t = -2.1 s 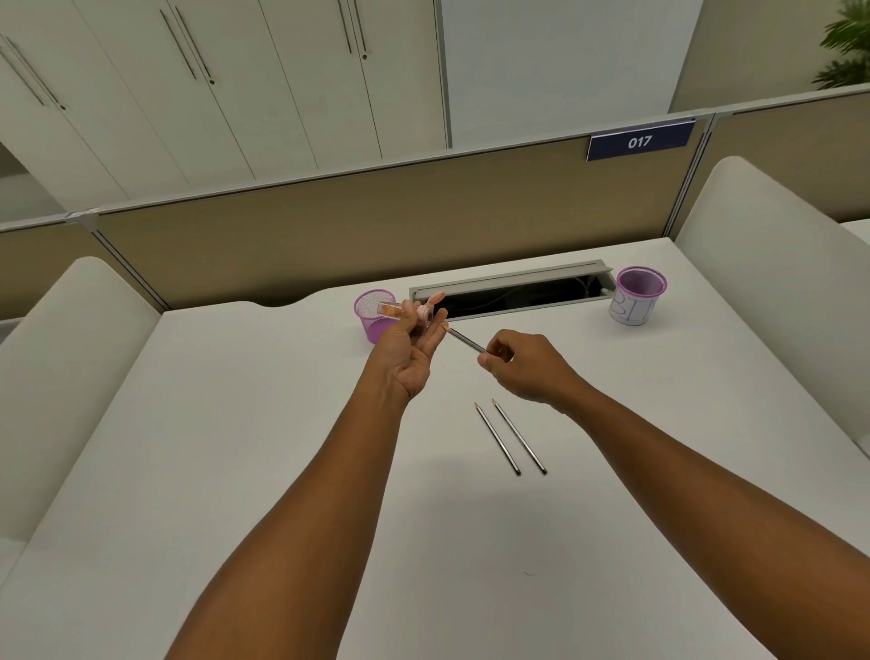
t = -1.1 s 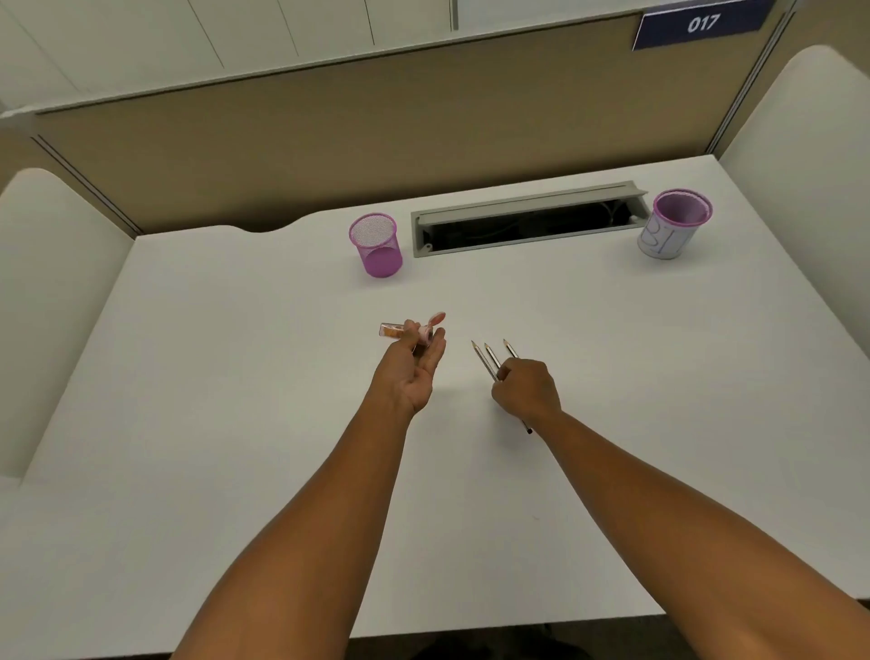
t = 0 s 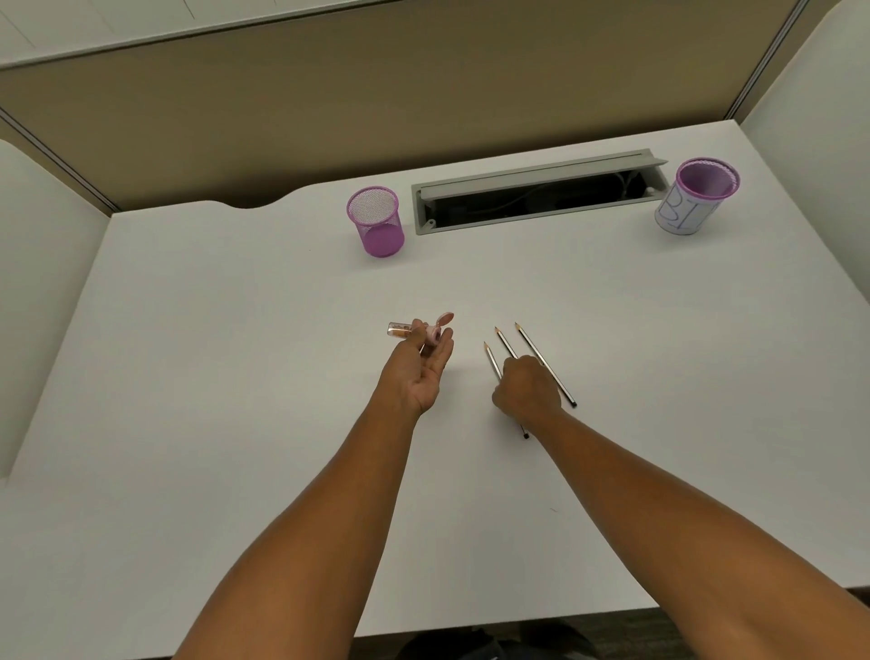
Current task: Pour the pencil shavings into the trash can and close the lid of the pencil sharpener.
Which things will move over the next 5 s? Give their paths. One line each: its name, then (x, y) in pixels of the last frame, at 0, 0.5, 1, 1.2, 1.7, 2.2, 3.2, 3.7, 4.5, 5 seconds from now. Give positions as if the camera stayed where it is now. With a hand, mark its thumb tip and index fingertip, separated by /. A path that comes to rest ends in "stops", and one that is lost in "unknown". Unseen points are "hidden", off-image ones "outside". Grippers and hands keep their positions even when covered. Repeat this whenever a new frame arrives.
pink and clear pencil sharpener: (413, 332) (428, 317) (459, 281) (468, 268) (481, 256) (519, 231) (683, 179) (705, 172) (732, 163) (737, 165)
left hand: (427, 323)/(438, 329) (436, 305)/(446, 314) (451, 271)/(473, 280) (458, 261)/(482, 268) (475, 240)/(499, 259) (524, 204)/(547, 262) (693, 154)/(660, 179) (725, 130)/(690, 170) (721, 142)/(700, 162) (725, 143)/(684, 175)
right hand: (509, 387)/(508, 383) (463, 335)/(476, 301) (459, 292)/(474, 247) (466, 280)/(479, 257) (474, 264)/(488, 250) (506, 231)/(529, 203) (681, 175)/(663, 198) (730, 156)/(714, 181) (738, 162)/(722, 160) (740, 172)/(751, 147)

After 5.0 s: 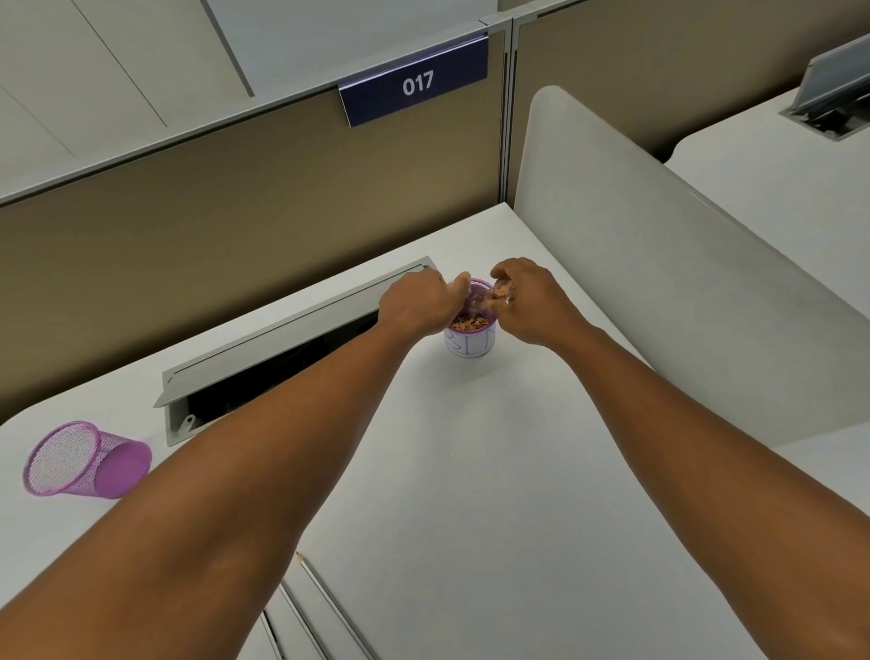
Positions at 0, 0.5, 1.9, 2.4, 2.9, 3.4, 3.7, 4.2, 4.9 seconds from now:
pink and clear pencil sharpener: (487, 291) (466, 287) (469, 299) (472, 298) (424, 329) (311, 404) (248, 452) (164, 531) (135, 609)
left hand: (464, 273)/(442, 309) (458, 294)/(446, 281) (455, 296)/(449, 292) (453, 294)/(449, 290) (407, 336)/(406, 315) (286, 416)/(291, 379) (211, 467)/(228, 421) (116, 509)/(150, 474) (139, 622)/(161, 577)
right hand: (490, 302)/(494, 268) (484, 284)/(483, 258) (480, 302)/(495, 283) (494, 304)/(506, 290) (448, 336)/(459, 320) (343, 402)/(336, 413) (280, 449)/(268, 478) (193, 529)/(172, 581) (81, 585)/(95, 615)

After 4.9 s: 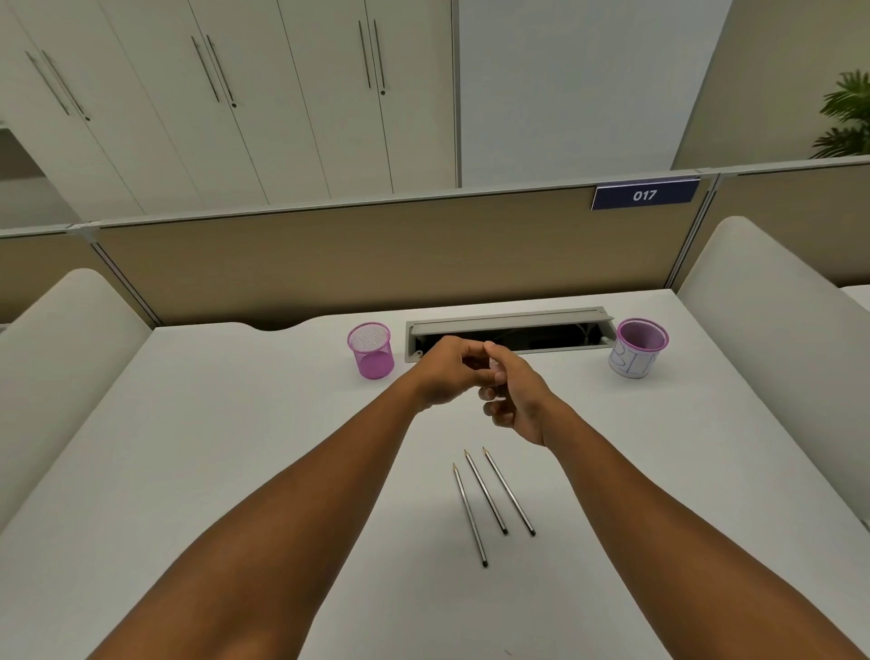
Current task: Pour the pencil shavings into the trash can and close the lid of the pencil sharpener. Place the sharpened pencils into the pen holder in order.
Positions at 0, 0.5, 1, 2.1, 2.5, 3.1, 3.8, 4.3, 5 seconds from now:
pink and clear pencil sharpener: (495, 370) (482, 375) (445, 409) (419, 460) (473, 425) (509, 428) stops
silver striped pencil: (508, 491) (508, 491) (508, 491) (508, 491) (508, 491) (508, 491) (508, 491) (507, 494) (411, 338)
left hand: (500, 373)/(505, 365) (487, 383)/(489, 348) (447, 392)/(447, 386) (409, 460)/(411, 443) (418, 445)/(414, 432) (419, 455)/(405, 430) stops
right hand: (490, 344)/(469, 371) (473, 352)/(457, 379) (437, 401)/(445, 408) (414, 468)/(428, 464) (472, 436)/(479, 428) (519, 439)/(517, 435) (506, 438)/(509, 437) (487, 454)/(486, 446) (417, 315)/(418, 317)

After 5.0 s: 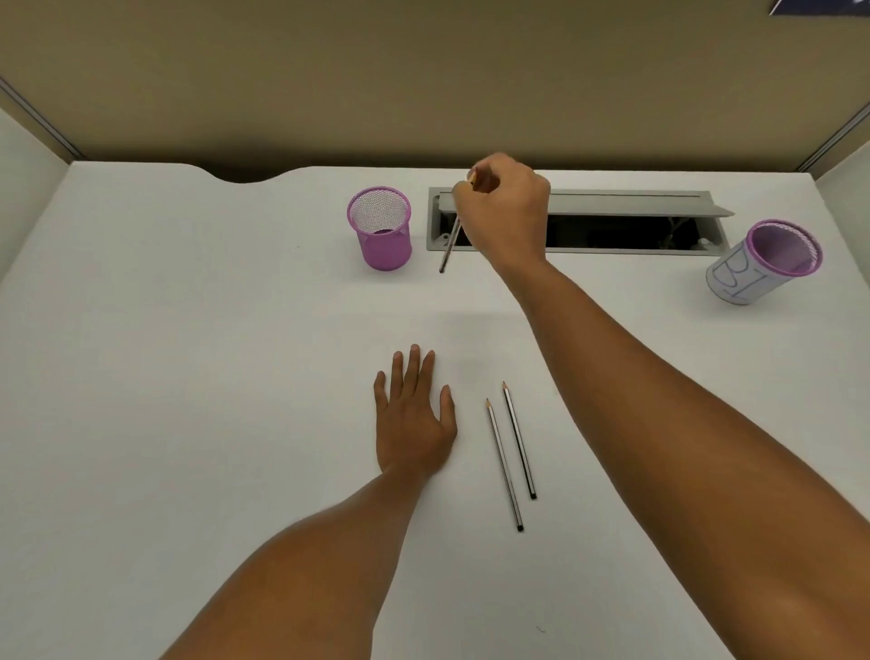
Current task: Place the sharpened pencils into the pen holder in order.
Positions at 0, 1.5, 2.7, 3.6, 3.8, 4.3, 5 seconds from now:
silver striped pencil: (519, 441) (519, 441) (499, 371) (392, 223) (385, 232) stops
silver striped pencil: (454, 231) (391, 227) stops
right hand: (467, 189)/(467, 193) (465, 309)/(465, 298) (487, 315)/(490, 310) (407, 204)/(398, 210) (406, 216)/(397, 223) (445, 289)/(442, 285) (488, 413)/(491, 411)

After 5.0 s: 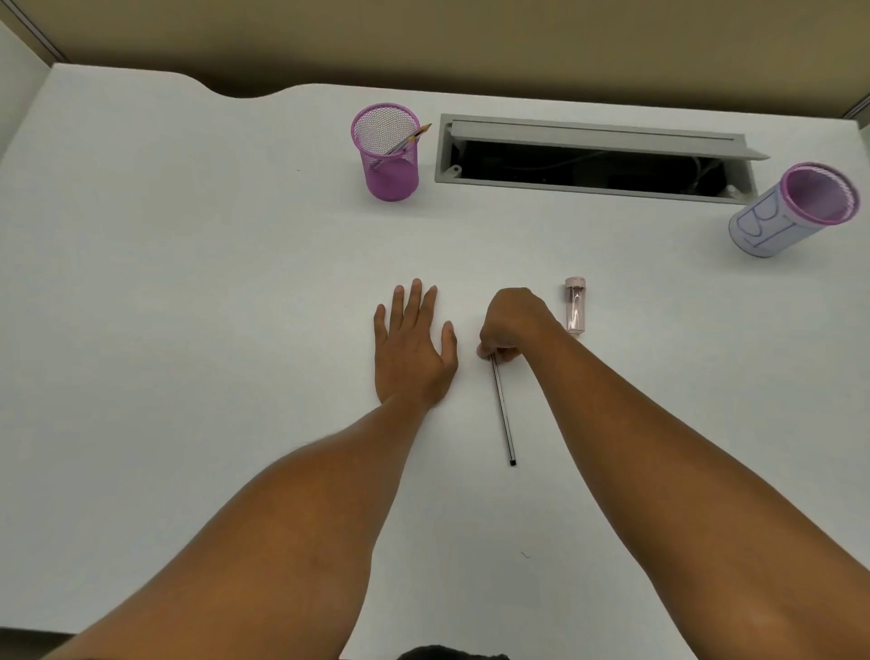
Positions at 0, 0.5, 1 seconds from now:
silver striped pencil: (502, 401) (466, 263) (389, 86)
right hand: (490, 351)/(493, 348) (470, 210)/(469, 198) (419, 62)/(420, 67)

